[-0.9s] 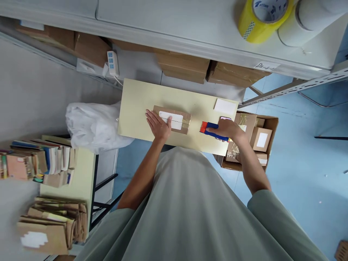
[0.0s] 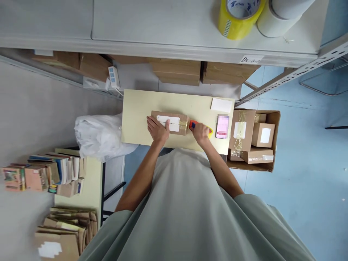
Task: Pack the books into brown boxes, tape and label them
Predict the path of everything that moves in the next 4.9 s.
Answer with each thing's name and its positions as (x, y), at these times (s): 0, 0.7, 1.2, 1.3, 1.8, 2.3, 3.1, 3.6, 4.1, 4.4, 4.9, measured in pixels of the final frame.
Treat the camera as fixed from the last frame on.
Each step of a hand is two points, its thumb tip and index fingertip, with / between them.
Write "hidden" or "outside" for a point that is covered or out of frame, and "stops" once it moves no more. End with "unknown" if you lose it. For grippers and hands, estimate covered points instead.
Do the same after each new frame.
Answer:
small brown cardboard box: (170, 123) (167, 125) (158, 124) (160, 124) (154, 126) (156, 124) (156, 122) (159, 125) (160, 127) (160, 128) (157, 129)
orange and blue tape dispenser: (200, 128) (190, 124) (177, 137) (181, 145) (185, 154) (188, 143) (187, 136) (178, 142) (197, 129) (194, 129) (174, 142)
left hand: (168, 118)/(150, 116) (154, 121)/(154, 125) (144, 133)/(146, 131) (146, 136)/(147, 131) (152, 133)/(152, 122) (171, 124)/(171, 114) (170, 123)/(172, 113) (175, 129)/(180, 125) (173, 130)/(179, 126) (171, 133)/(179, 131) (171, 128)/(171, 118)
right hand: (193, 128)/(198, 128) (186, 120)/(189, 130) (173, 135)/(176, 138) (176, 147)/(185, 146) (179, 159)/(188, 154) (183, 150)/(189, 142) (182, 142)/(189, 134) (172, 149)/(179, 141) (189, 135)/(197, 128) (189, 136)/(195, 128) (173, 147)/(173, 145)

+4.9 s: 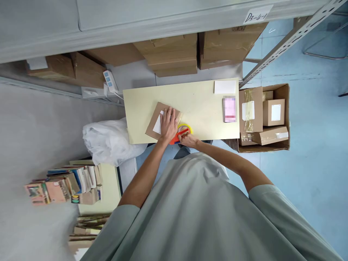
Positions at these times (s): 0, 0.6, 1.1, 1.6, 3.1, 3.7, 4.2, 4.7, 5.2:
small brown cardboard box: (163, 122) (163, 123) (159, 123) (157, 124) (155, 126) (147, 122) (144, 121) (146, 121) (125, 118)
orange and blue tape dispenser: (182, 133) (197, 106) (192, 114) (183, 130) (183, 110) (178, 113) (188, 111) (175, 101) (154, 14)
left hand: (177, 119)/(175, 109) (176, 123)/(177, 114) (173, 111)/(167, 101) (173, 128)/(177, 122) (175, 131)/(178, 124) (162, 135)/(172, 128) (160, 136)/(170, 127) (162, 135)/(170, 130) (135, 60)/(137, 44)
right hand: (182, 138)/(181, 137) (195, 112)/(198, 106) (189, 120)/(192, 114) (184, 134)/(183, 134) (180, 116)/(179, 113) (175, 118)/(177, 114) (182, 118)/(184, 112) (164, 105)/(174, 102) (137, 24)/(155, 12)

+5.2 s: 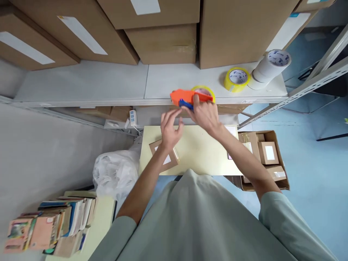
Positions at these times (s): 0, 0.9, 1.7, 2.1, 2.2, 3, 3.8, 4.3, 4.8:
small brown cardboard box: (164, 155) (164, 154) (201, 150) (202, 151) (201, 151) stops
orange and blue tape dispenser: (192, 98) (194, 86) stops
left hand: (179, 120)/(182, 112) (171, 138)/(167, 137) (190, 151)/(189, 152) (204, 153)/(201, 147) (210, 152)/(208, 153) (206, 151)/(204, 148) (187, 150)/(184, 148) (186, 150)/(184, 150) (184, 151)/(185, 158)
right hand: (186, 105)/(193, 97) (180, 162)/(181, 164) (221, 152)/(217, 150) (221, 151)/(217, 149) (221, 151)/(217, 149) (210, 150)/(216, 144) (204, 148)/(216, 143) (204, 148)/(216, 143) (213, 150)/(212, 154)

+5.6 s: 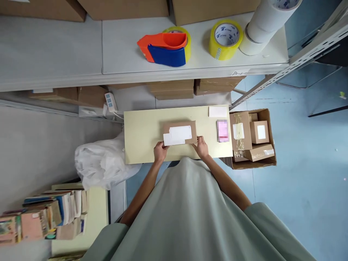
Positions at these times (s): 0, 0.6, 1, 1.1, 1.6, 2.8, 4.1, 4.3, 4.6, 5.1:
white shipping label: (217, 112) (217, 112) (216, 111) (215, 111) (215, 111) (236, 107) (238, 117) (231, 124) (214, 129) (159, 139)
left hand: (168, 145)/(168, 143) (192, 121)/(194, 121) (206, 116)/(209, 111) (206, 117)/(208, 112) (208, 117)/(209, 113) (220, 115)/(223, 109) (224, 126)/(222, 127) (219, 138)/(216, 139) (200, 147)/(198, 150) (142, 158)/(143, 161)
right hand: (191, 142)/(194, 137) (223, 123)/(223, 121) (225, 111)/(223, 112) (224, 111)/(222, 112) (224, 114)/(221, 113) (244, 106)/(239, 109) (253, 117)/(247, 123) (246, 121)/(242, 129) (231, 124)/(229, 133) (174, 136)/(182, 143)

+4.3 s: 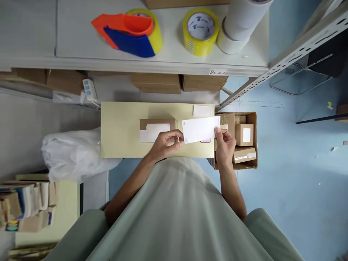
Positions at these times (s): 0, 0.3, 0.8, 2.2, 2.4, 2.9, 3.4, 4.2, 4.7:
white shipping label: (201, 129) (177, 134) (107, 142) (28, 162) (40, 155) (79, 144) (94, 140) (153, 139) (148, 141)
white label backing paper: hidden hidden hidden (28, 155) (60, 149) (27, 124) hidden hidden hidden
left hand: (185, 144)/(183, 144) (159, 153)/(158, 156) (89, 161)/(93, 164) (37, 162)/(36, 164) (49, 153)/(51, 154) (22, 130)/(25, 131) unknown
right hand: (216, 128)/(214, 135) (196, 131)/(197, 139) (125, 140)/(140, 147) (22, 163)/(35, 165) (43, 156)/(59, 159) (78, 146)/(95, 149) (98, 144)/(113, 147) (147, 149)/(148, 153) (154, 149)/(157, 150)

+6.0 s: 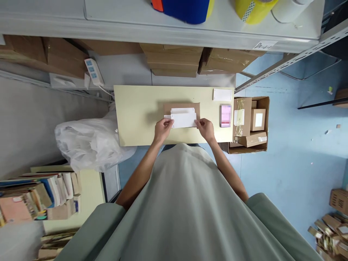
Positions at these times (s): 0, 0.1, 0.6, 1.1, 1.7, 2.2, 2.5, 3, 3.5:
left hand: (175, 120)/(173, 123) (173, 117)/(173, 120) (172, 116)/(173, 118) (172, 115)/(170, 115) (181, 123)/(175, 110) (180, 127)/(178, 114) (180, 131)/(176, 115) (176, 132)/(175, 115) (180, 131)/(178, 113)
right hand: (194, 119)/(197, 125) (194, 117)/(196, 122) (195, 117)/(195, 121) (196, 118)/(195, 119) (184, 128)/(189, 112) (181, 129)/(183, 112) (188, 133)/(190, 115) (180, 130)/(183, 109) (182, 135)/(181, 117)

